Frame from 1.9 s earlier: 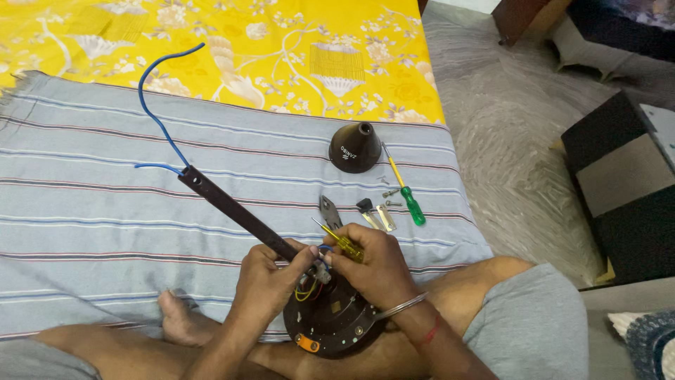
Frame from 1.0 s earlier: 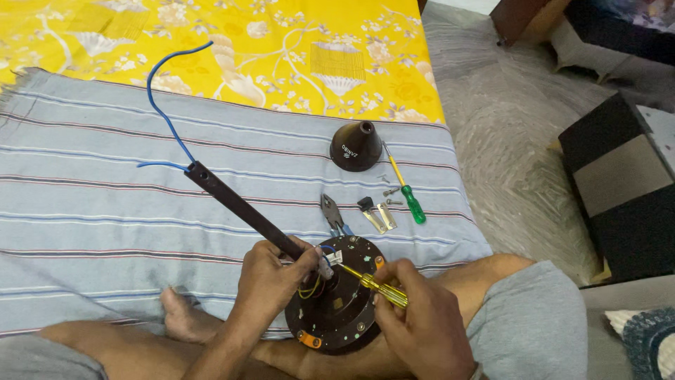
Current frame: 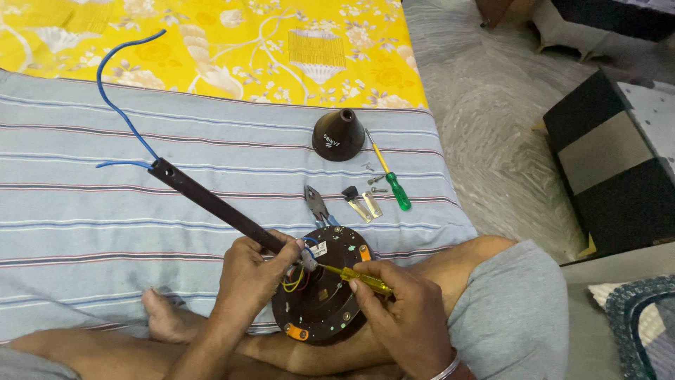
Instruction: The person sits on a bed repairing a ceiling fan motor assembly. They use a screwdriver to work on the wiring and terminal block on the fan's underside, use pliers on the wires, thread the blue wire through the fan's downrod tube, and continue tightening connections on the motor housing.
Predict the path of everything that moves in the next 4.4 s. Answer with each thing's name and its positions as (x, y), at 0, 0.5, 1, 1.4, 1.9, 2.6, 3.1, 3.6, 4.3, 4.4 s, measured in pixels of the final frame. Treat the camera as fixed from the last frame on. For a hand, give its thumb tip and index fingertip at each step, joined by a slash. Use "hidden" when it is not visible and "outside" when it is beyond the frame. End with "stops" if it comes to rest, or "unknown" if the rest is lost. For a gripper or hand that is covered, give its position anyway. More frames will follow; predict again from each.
yellow tester screwdriver: (358, 278) (359, 277) (357, 273) (354, 269) (351, 270) (345, 270) stops
right hand: (354, 283)/(360, 267) (358, 283)/(362, 268) (355, 275)/(362, 265) (351, 273)/(358, 258) (347, 277)/(351, 264) (345, 279)/(346, 267) (347, 273)/(355, 263) (346, 277)/(346, 264) stops

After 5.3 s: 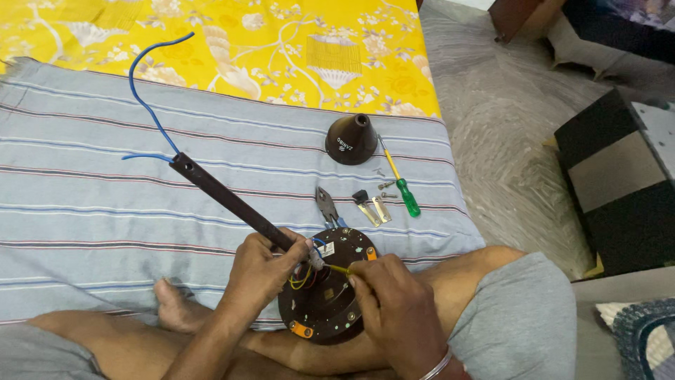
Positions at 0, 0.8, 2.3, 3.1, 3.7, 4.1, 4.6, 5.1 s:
yellow tester screwdriver: (352, 272) (355, 272) (354, 269) (350, 271) (355, 270) (356, 272) (355, 271) (385, 225)
right hand: (354, 278)/(357, 269) (354, 275)/(360, 266) (355, 276)/(354, 266) (350, 282)/(349, 269) (352, 277)/(356, 262) (352, 281)/(351, 261) (351, 272)/(358, 251) (386, 235)/(378, 228)

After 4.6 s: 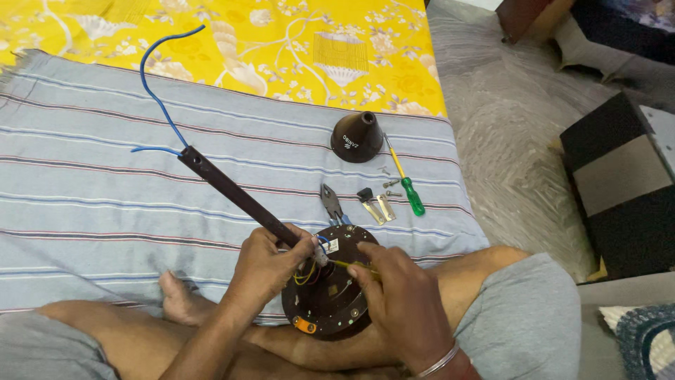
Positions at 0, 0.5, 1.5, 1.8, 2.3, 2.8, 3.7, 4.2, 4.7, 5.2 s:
yellow tester screwdriver: (359, 268) (389, 223) (318, 243) (317, 244) (323, 243) (324, 243) (365, 275) (362, 269) stops
left hand: (313, 236)/(313, 247) (312, 241)/(312, 249) (300, 247)/(303, 245) (301, 248)/(302, 246) (302, 248)/(305, 250) (301, 248)/(304, 248) (312, 240)/(305, 239) stops
right hand: (355, 269)/(363, 248) (390, 233)/(382, 226) (325, 260)/(323, 250) (326, 260)/(327, 250) (330, 259)/(326, 247) (325, 261)/(326, 250) (368, 287)/(370, 267) (364, 277)/(370, 261) stops

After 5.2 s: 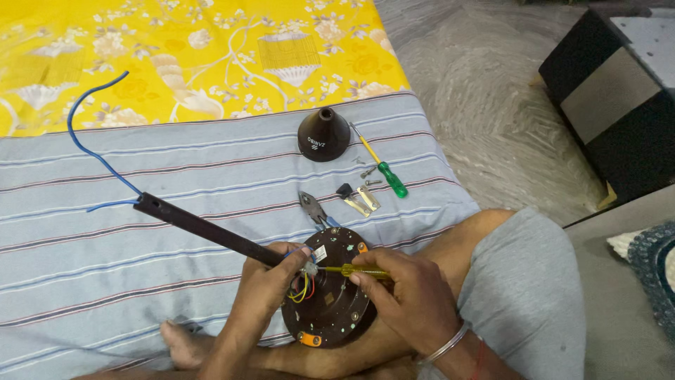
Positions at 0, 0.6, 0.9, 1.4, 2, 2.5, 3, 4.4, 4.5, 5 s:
right hand: (356, 278)/(361, 261) (355, 271)/(355, 254) (353, 269)/(356, 249) (353, 267)/(354, 256) (354, 270)/(352, 258) (352, 265)/(354, 256) (353, 266)/(355, 253) (357, 265)/(351, 257) (358, 261)/(356, 248) (359, 260)/(356, 249)

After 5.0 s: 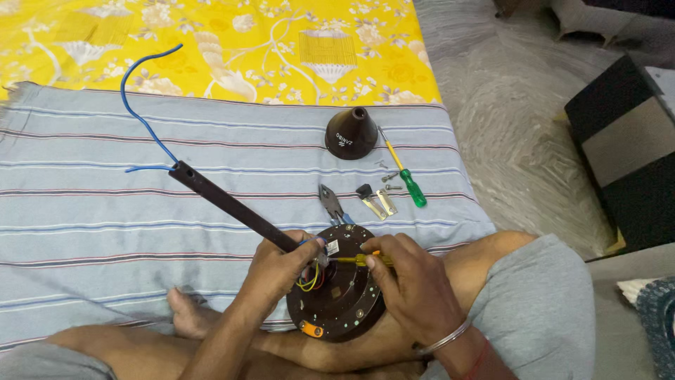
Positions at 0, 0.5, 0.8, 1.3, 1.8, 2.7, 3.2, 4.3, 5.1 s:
dark brown ceiling fan motor with downrod and wires: (331, 283) (332, 284) (332, 284) (334, 284) (335, 284) (335, 292) (333, 285) (324, 294) (325, 296)
yellow tester screwdriver: (363, 260) (364, 260) (364, 259) (365, 259) (377, 255) (339, 224) (343, 198) (362, 223) (362, 223)
left hand: (319, 242)/(317, 260) (321, 243)/(321, 257) (322, 242)/(322, 257) (323, 240)/(323, 257) (323, 237)/(331, 241) (321, 241)/(325, 245) (315, 243)/(316, 242) (286, 244)/(290, 236) (287, 244)/(290, 235)
right hand: (371, 259)/(370, 248) (372, 258)/(373, 246) (372, 262)/(371, 249) (371, 257)/(373, 243) (385, 257)/(381, 242) (331, 242)/(341, 241) (339, 209)/(344, 218) (309, 255)/(319, 250) (310, 256)/(320, 250)

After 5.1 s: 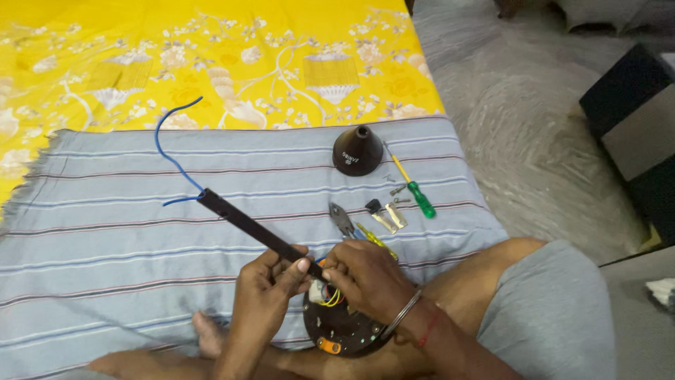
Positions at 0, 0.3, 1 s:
dark brown ceiling fan motor with downrod and wires: (342, 311) (347, 293) (353, 288)
left hand: (303, 263)/(306, 253) (309, 260)/(309, 252) (327, 254)/(321, 255)
right hand: (325, 273)/(334, 267) (358, 227)/(364, 227) (370, 240)/(377, 230)

